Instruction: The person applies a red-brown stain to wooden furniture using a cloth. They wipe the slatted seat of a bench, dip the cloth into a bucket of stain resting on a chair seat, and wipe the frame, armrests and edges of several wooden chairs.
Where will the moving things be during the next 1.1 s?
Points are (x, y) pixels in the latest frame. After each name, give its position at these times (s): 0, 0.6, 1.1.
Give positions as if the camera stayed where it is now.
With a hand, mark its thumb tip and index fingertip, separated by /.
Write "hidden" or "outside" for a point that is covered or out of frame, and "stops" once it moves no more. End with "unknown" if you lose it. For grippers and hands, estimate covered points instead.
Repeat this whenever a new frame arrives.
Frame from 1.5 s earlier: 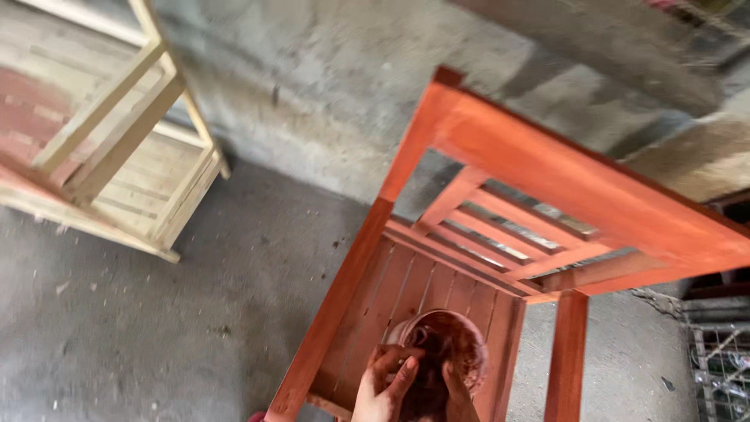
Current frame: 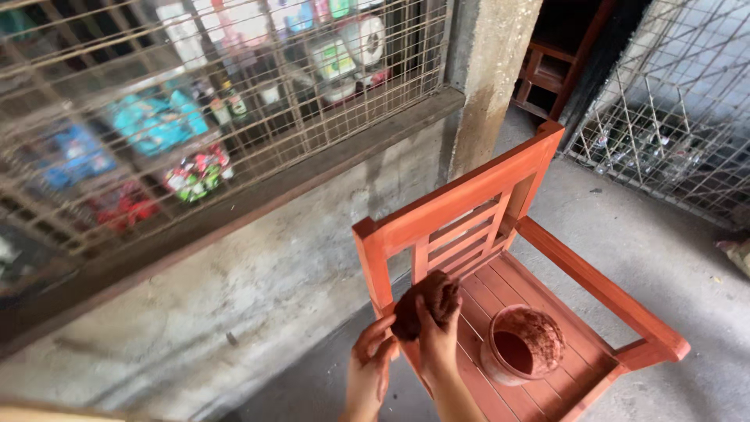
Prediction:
stain-soaked dark brown cloth: (424, 304) (411, 282) (489, 244)
left hand: (397, 339)/(393, 317) (345, 266)/(343, 248) (365, 278)/(358, 257)
right hand: (422, 303)/(448, 284) (402, 293)/(431, 267) (481, 247)/(511, 236)

